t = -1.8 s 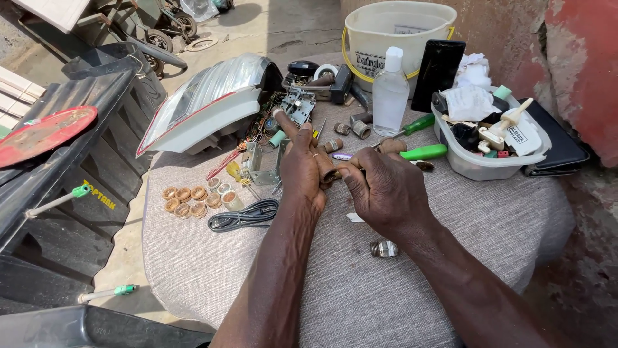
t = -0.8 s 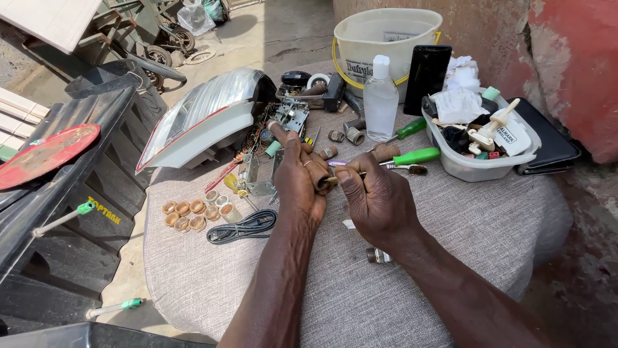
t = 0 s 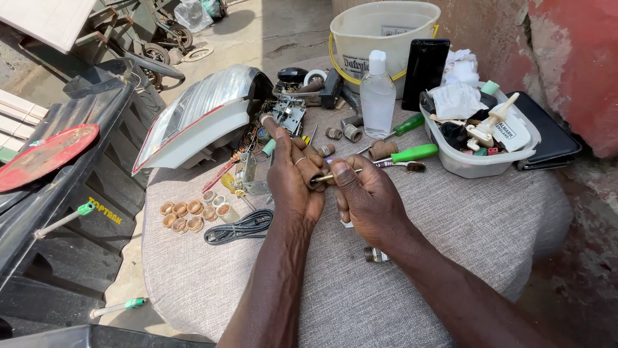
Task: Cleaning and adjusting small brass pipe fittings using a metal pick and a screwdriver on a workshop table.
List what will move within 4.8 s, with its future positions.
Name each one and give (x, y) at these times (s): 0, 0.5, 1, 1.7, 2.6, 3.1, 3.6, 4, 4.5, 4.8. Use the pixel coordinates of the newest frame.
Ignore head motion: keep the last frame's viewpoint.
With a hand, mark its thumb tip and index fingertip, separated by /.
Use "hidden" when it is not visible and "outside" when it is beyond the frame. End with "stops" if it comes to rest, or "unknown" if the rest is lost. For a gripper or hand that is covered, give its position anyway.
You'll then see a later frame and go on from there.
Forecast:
rusty threaded pipe with coupling: (292, 152) (303, 148) (298, 150) (300, 157) (295, 154) (291, 159) (278, 157) (277, 159) (290, 155) (282, 159)
thin brass-colored metal pick: (343, 174) (360, 169) (347, 177) (348, 176) (341, 184) (342, 187) (337, 177) (343, 174) (346, 180) (340, 186)
left hand: (276, 130)/(302, 143) (290, 128)/(311, 125) (286, 132)/(300, 132) (291, 137)/(305, 139) (283, 137)/(307, 141) (269, 132)/(299, 147) (251, 145)/(285, 146) (253, 147)/(284, 144) (269, 135)/(304, 128) (262, 146)/(290, 136)
right hand: (337, 163)/(332, 182) (361, 153)/(353, 179) (339, 167)/(341, 178) (336, 169)/(349, 185) (328, 173)/(334, 188) (332, 175)/(333, 198) (343, 162)/(332, 181) (348, 158)/(338, 181) (341, 160)/(333, 183) (335, 168)/(334, 191)

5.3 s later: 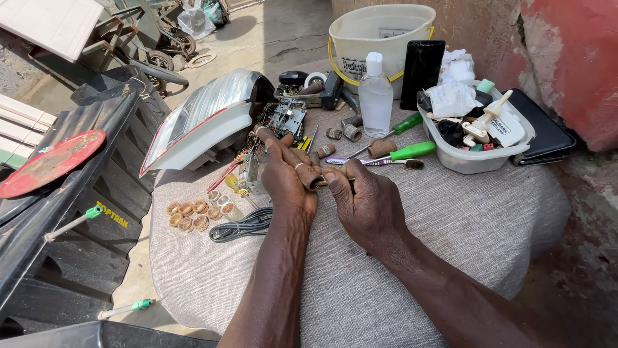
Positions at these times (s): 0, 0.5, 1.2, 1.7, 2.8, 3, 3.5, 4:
left hand: (267, 143)/(292, 135) (275, 146)/(301, 140) (273, 146)/(301, 139) (267, 147)/(297, 141) (280, 138)/(296, 147) (285, 135)/(303, 147) (268, 133)/(295, 138) (270, 139)/(291, 145)
right hand: (331, 166)/(337, 185) (335, 165)/(326, 192) (326, 173)/(340, 191) (333, 170)/(324, 194) (323, 173)/(339, 189) (325, 170)/(339, 192) (335, 167)/(325, 184) (325, 174)/(340, 185)

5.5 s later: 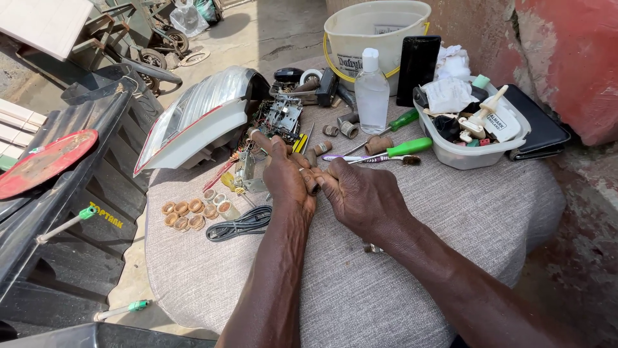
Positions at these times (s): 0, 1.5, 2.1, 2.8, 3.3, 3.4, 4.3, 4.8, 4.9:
rusty threaded pipe with coupling: (285, 159) (297, 162) (287, 158) (282, 162) (288, 161) (285, 159) (288, 166) stops
thin brass-colored metal pick: (324, 181) (330, 185) (335, 179) (323, 182) (332, 185) (331, 186) (327, 186) (335, 184) (337, 183)
left hand: (273, 139)/(290, 147) (289, 138)/(308, 141) (275, 140)/(296, 136) (268, 144)/(285, 148) (268, 135)/(291, 139) (264, 134)/(288, 136) (271, 147)/(296, 148) (262, 145)/(288, 144) (261, 145)/(286, 143)
right hand: (319, 171)/(337, 182) (322, 172)/(333, 196) (332, 163)/(330, 184) (317, 174)/(333, 186) (328, 171)/(322, 196) (324, 170)/(315, 192) (315, 176)/(332, 190) (325, 170)/(328, 197) (325, 172)/(324, 198)

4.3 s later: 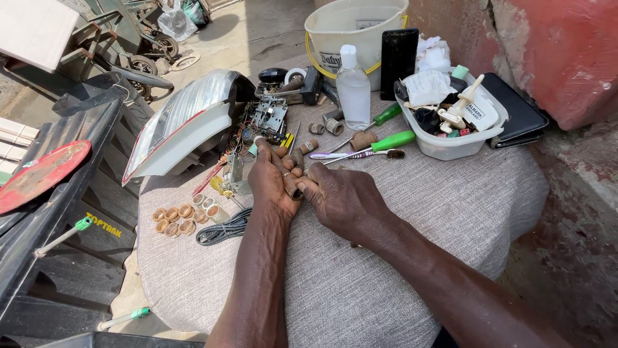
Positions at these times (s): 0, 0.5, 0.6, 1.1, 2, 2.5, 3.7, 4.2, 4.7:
rusty threaded pipe with coupling: (277, 167) (272, 167) (272, 166) (270, 166) (269, 166) (269, 166) (280, 165) (277, 163) (267, 159)
left hand: (259, 149)/(284, 149) (249, 148)/(275, 145) (248, 147)/(273, 144) (244, 149)/(268, 145) (247, 151)/(269, 149) (246, 149)/(270, 148) (270, 142)/(290, 150) (257, 141)/(282, 143) (244, 141)/(270, 140)
right hand: (298, 176)/(317, 189) (307, 170)/(313, 196) (307, 171)/(308, 197) (302, 175)/(317, 185) (299, 177)/(316, 186) (299, 176)/(315, 186) (298, 183)/(317, 191) (310, 170)/(315, 194) (308, 169)/(317, 185)

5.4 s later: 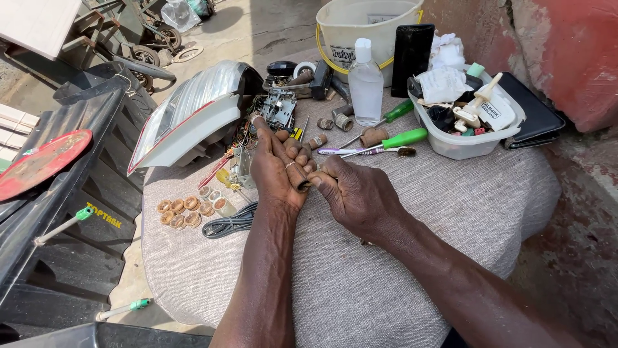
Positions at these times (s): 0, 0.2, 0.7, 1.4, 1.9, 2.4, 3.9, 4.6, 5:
rusty threaded pipe with coupling: (280, 154) (280, 154) (284, 156) (274, 152) (274, 153) (271, 150) (266, 134) (278, 168) (284, 168)
thin brass-colored metal pick: (319, 181) (316, 181) (321, 181) (317, 178) (320, 180) (323, 182) (359, 147) (373, 144) (367, 147)
left hand: (257, 133)/(284, 133) (259, 134)/(285, 133) (263, 134)/(289, 135) (252, 139)/(278, 136) (251, 137)/(280, 137) (249, 135)/(278, 134) (256, 118)/(269, 115) (309, 169)/(300, 168) (313, 169)/(300, 185)
right hand: (313, 170)/(326, 180) (315, 171)/(326, 181) (313, 166)/(326, 187) (317, 166)/(327, 177) (310, 175)/(322, 179) (320, 168)/(316, 194) (361, 134)/(364, 156) (371, 127)/(370, 148) (365, 131)/(364, 150)

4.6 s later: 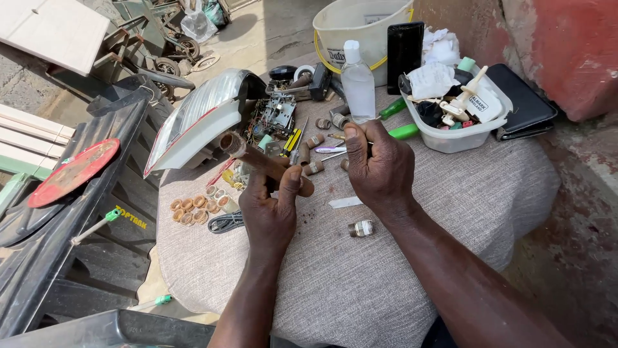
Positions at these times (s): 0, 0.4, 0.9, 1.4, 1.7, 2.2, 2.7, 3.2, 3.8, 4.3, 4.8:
rusty threaded pipe with coupling: (267, 165) (275, 165) (280, 149) (278, 150) (279, 150) (269, 152) stops
thin brass-colored metal pick: (353, 140) (348, 143) (346, 137) (337, 149) (321, 161) (322, 169) (317, 171) (321, 165) (316, 163) (317, 158) (305, 165)
left hand: (296, 165)/(289, 165) (302, 166)/(292, 181) (281, 125)/(288, 146) (279, 136)/(270, 139) (280, 139)/(267, 145) (271, 142)/(271, 148) (277, 142)/(276, 148) (278, 142)/(276, 146) (276, 142)/(275, 151) (272, 143)/(277, 151) (269, 138)/(272, 147)
right hand: (350, 124)/(352, 144) (345, 128)/(347, 146) (343, 128)/(342, 130) (336, 152)/(327, 141) (324, 164)/(315, 160) (322, 172)/(313, 168) (318, 166)/(311, 168) (318, 169)/(316, 159) (313, 171)/(306, 159) (313, 158)/(307, 156) (298, 165)/(301, 162)

